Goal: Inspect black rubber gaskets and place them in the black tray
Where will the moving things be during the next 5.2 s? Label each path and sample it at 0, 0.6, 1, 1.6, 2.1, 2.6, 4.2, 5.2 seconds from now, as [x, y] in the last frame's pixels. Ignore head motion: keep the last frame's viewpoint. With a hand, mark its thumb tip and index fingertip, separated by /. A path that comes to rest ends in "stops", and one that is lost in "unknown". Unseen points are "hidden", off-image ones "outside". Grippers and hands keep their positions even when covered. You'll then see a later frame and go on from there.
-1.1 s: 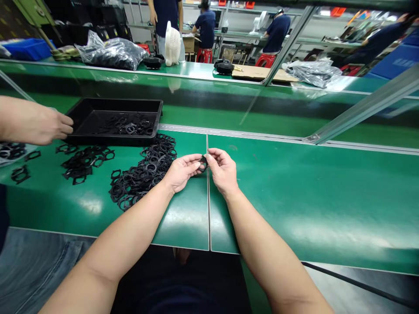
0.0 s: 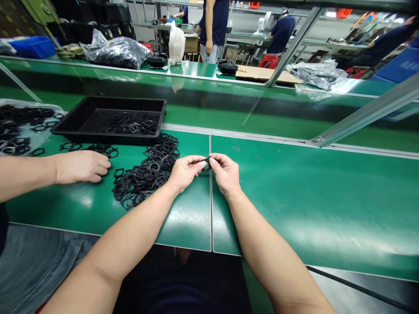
black rubber gasket: [206, 162] [204, 161] [204, 160] [203, 159] [205, 161] [205, 163] [139, 114] hidden
left hand: [207, 164]/[205, 159] [206, 162]/[205, 156] [206, 163]/[207, 156] [205, 160]/[202, 158] [206, 164]/[200, 161] [206, 165]/[201, 163] [152, 117]/[141, 112] [194, 161]/[189, 156]
right hand: [210, 158]/[210, 155] [208, 161]/[209, 161] [208, 161]/[209, 161] [209, 159]/[213, 154] [210, 161]/[210, 161] [210, 159]/[213, 160] [201, 165]/[200, 164] [194, 173]/[190, 169]

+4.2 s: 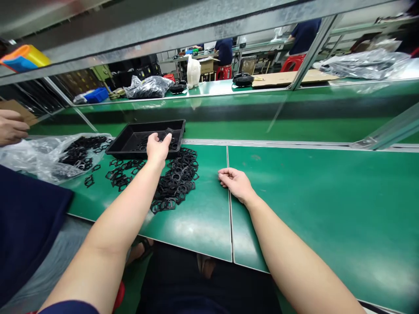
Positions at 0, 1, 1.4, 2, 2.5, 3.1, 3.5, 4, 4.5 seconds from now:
black rubber gasket: hidden [208, 177] [215, 170] [217, 171] [216, 171] [221, 170] [223, 171] [219, 172] [219, 175]
black gasket with pointed tabs: hidden hidden hidden [144, 165] [141, 165] [209, 164] [218, 171] [216, 172] [216, 175]
left hand: [173, 137]/[165, 133] [210, 171]/[206, 167] [166, 163]/[164, 161] [146, 168]/[145, 163] [140, 170]/[142, 163] [206, 162]/[205, 159] [222, 175]/[219, 166] [219, 177]/[219, 167] [225, 181]/[221, 169]
right hand: [218, 175]/[218, 174] [211, 182]/[207, 178] [219, 172]/[218, 173] [220, 171]/[220, 173] [220, 172]/[219, 174] [223, 168]/[225, 167] [226, 169]/[226, 166] [221, 171]/[223, 167] [221, 174]/[222, 169]

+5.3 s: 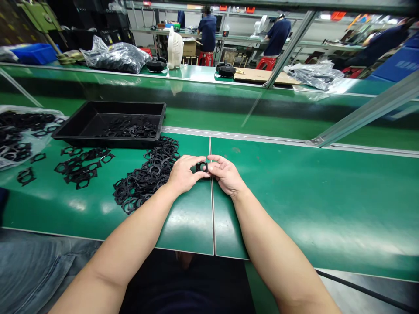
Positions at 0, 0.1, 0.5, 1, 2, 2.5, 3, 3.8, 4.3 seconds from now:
left hand: [209, 174]/[207, 160] [209, 174]/[206, 160] [206, 167]/[199, 153] [201, 161]/[200, 163] [199, 161]/[198, 159] [202, 165]/[199, 158] [199, 162]/[200, 160] stops

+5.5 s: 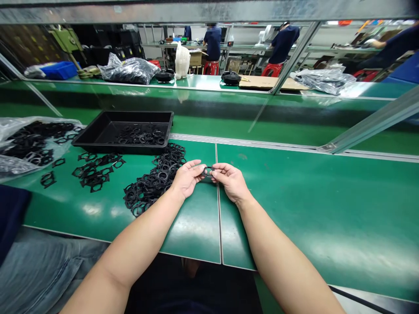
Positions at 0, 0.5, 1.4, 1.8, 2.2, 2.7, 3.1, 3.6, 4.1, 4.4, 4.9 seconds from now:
left hand: [204, 167]/[199, 162] [207, 168]/[205, 166] [206, 169]/[204, 160] [211, 170]/[213, 169] [211, 169]/[213, 171] [211, 169]/[213, 168] [212, 170]/[214, 170] [209, 168]/[212, 165] [211, 169]/[214, 166] [211, 170]/[214, 167] [208, 166]/[210, 163]

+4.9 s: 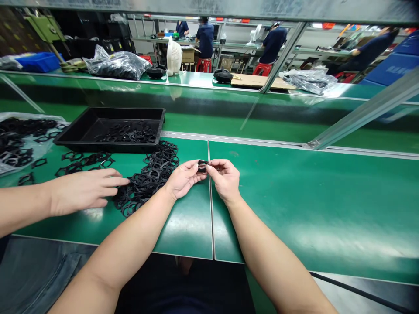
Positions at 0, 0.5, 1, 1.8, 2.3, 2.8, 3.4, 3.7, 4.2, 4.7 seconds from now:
left hand: [200, 163]/[202, 160] [112, 157]/[113, 158] [122, 179]/[130, 175] [202, 167]/[206, 164] [201, 163]/[206, 166] [201, 167]/[202, 160] [203, 169]/[205, 163] [202, 169]/[206, 164] [205, 172]/[209, 165] [199, 166]/[197, 157]

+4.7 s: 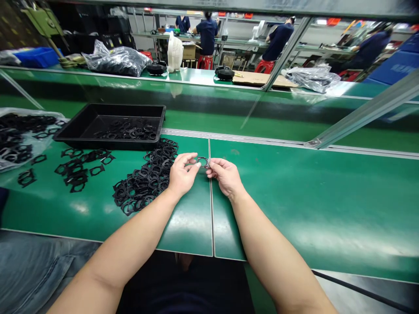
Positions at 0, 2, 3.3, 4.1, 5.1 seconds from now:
black gasket with pointed tabs: hidden hidden [106, 156] [201, 165] [197, 171]
left hand: [199, 164]/[197, 155] [148, 170]/[142, 166] [110, 158]/[107, 161] [205, 167]/[205, 158] [204, 172]/[204, 165]
right hand: [209, 162]/[209, 162] [196, 176]/[195, 169] [198, 171]/[191, 166] [208, 161]/[208, 160] [205, 167]/[205, 160]

